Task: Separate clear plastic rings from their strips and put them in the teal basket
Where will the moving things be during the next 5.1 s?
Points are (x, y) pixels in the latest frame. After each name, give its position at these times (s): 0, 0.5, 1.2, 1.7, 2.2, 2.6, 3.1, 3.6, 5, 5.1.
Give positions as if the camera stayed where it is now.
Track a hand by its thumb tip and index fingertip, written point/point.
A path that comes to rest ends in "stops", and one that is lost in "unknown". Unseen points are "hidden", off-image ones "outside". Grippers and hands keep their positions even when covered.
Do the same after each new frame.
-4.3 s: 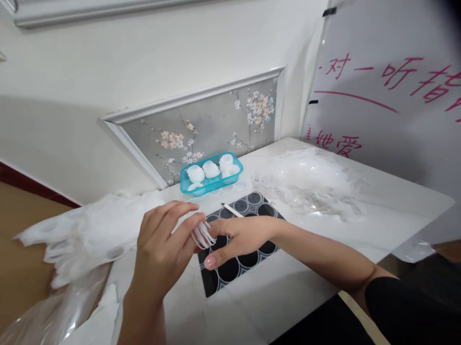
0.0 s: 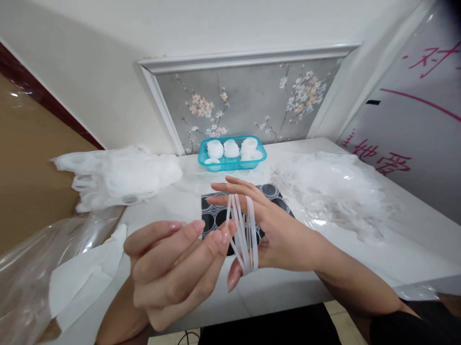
bunch of translucent plastic rings: (243, 235) (244, 228) (242, 221) (239, 221) stops
right hand: (226, 275)/(208, 202) (227, 277)/(210, 197) (222, 264)/(212, 178) (219, 260)/(202, 194) (219, 257)/(202, 194) (219, 261)/(202, 193) (219, 259)/(204, 196) (219, 259)/(207, 181) (216, 251)/(210, 180) (217, 243)/(210, 180)

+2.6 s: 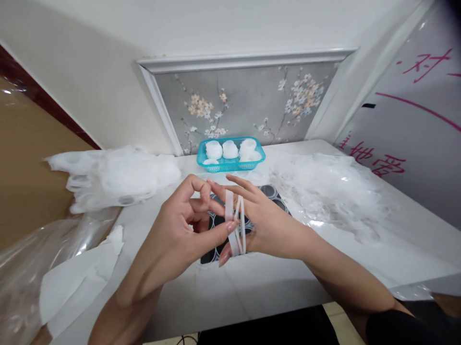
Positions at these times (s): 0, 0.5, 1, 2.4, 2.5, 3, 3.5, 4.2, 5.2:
bunch of translucent plastic rings: (235, 223) (235, 222) (234, 222) (235, 222) (235, 223) (203, 165) (208, 162) (209, 164) (212, 163)
left hand: (233, 222)/(208, 209) (231, 222)/(205, 210) (227, 217)/(199, 212) (232, 226)/(234, 241) (229, 225)/(231, 239) (213, 172)/(210, 150) (214, 163)/(206, 157) (213, 159)/(208, 156) (211, 166)/(209, 164)
right hand: (218, 263)/(202, 194) (218, 262)/(204, 197) (219, 262)/(207, 181) (215, 253)/(209, 181) (216, 245)/(210, 181) (238, 224)/(232, 190) (259, 214)/(261, 193) (261, 216)/(263, 195) (260, 221)/(259, 201)

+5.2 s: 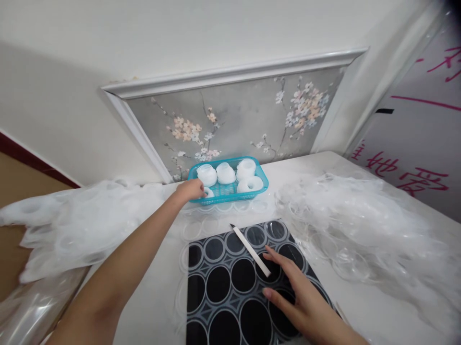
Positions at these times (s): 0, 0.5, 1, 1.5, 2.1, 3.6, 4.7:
white tweezers with black tip: (251, 250) (249, 252) (278, 265) (340, 316) outside outside outside
translucent plastic sheet of rings: (245, 277) (245, 277) (245, 277) (245, 277) (247, 274) (248, 302) (245, 285)
left hand: (205, 197)/(202, 194) (196, 211)/(198, 207) outside/(186, 344) outside/(193, 338) outside outside (181, 340)/(181, 332)
right hand: (272, 288)/(268, 253) (265, 269)/(264, 256) (305, 254)/(303, 251) (354, 289)/(338, 273) (339, 329)/(314, 311) outside/(373, 327) (328, 319)/(315, 292)

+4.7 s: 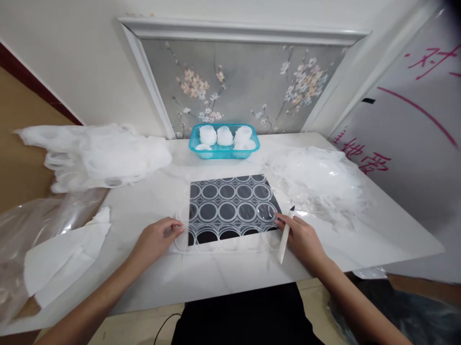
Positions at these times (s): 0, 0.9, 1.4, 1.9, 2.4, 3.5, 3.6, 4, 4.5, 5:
white tweezers with black tip: (285, 236) (266, 172) (261, 157) (225, 181) (209, 192) (232, 193) (230, 195) (230, 195) (250, 185) (248, 192)
translucent plastic sheet of rings: (228, 212) (229, 211) (229, 197) (230, 203) (226, 203) (226, 204) (226, 206) (227, 205) (225, 205) (230, 202)
left hand: (184, 228)/(182, 229) (189, 171)/(187, 171) (185, 163)/(182, 164) (197, 221)/(196, 211) (199, 233)/(196, 217) (203, 234)/(203, 219) (207, 240)/(207, 221) (208, 248)/(207, 221) (207, 255)/(207, 221) (229, 238)/(225, 213)
right hand: (278, 223)/(275, 214) (264, 170)/(264, 170) (258, 153)/(259, 152) (210, 181)/(204, 187) (190, 204)/(195, 216) (210, 204)/(208, 207) (210, 202)/(208, 206) (211, 204)/(208, 206) (233, 176)/(231, 175) (228, 198)/(226, 203)

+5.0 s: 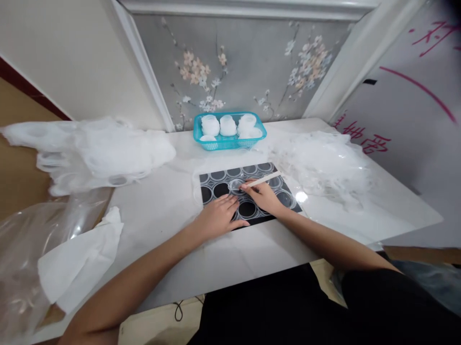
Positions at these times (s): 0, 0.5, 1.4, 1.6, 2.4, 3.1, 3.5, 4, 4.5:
white tweezers with black tip: (261, 180) (246, 206) (271, 182) (296, 167) (279, 192) (291, 179) (293, 185) (283, 189) (276, 180)
left hand: (248, 226)/(239, 203) (249, 238)/(242, 205) (268, 233)/(258, 202) (276, 214)/(262, 200) (283, 221)/(273, 192) (283, 222)/(272, 193) (283, 222)/(273, 194) (283, 224)/(273, 193) (288, 227)/(267, 195)
right hand: (242, 187)/(239, 192) (241, 192)/(235, 194) (266, 174)/(259, 175) (281, 163)/(275, 168) (274, 181)/(269, 182) (277, 179)/(270, 184) (275, 184)/(270, 185) (278, 178)/(273, 178) (259, 183)/(254, 185)

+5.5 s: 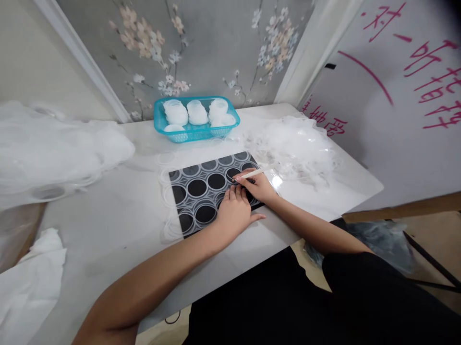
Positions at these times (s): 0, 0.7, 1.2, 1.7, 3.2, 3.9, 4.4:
white tweezers with black tip: (251, 174) (251, 162) (238, 176) (249, 139) hidden (198, 178) (182, 149)
left hand: (264, 216)/(241, 187) (253, 221)/(234, 193) (239, 227)/(220, 200) (241, 236)/(222, 201) (232, 226)/(207, 220) (228, 223)/(205, 215) (225, 222)/(204, 221)
right hand: (238, 177)/(233, 179) (231, 165)/(227, 170) (218, 184)/(216, 187) (238, 145)/(233, 145) unknown

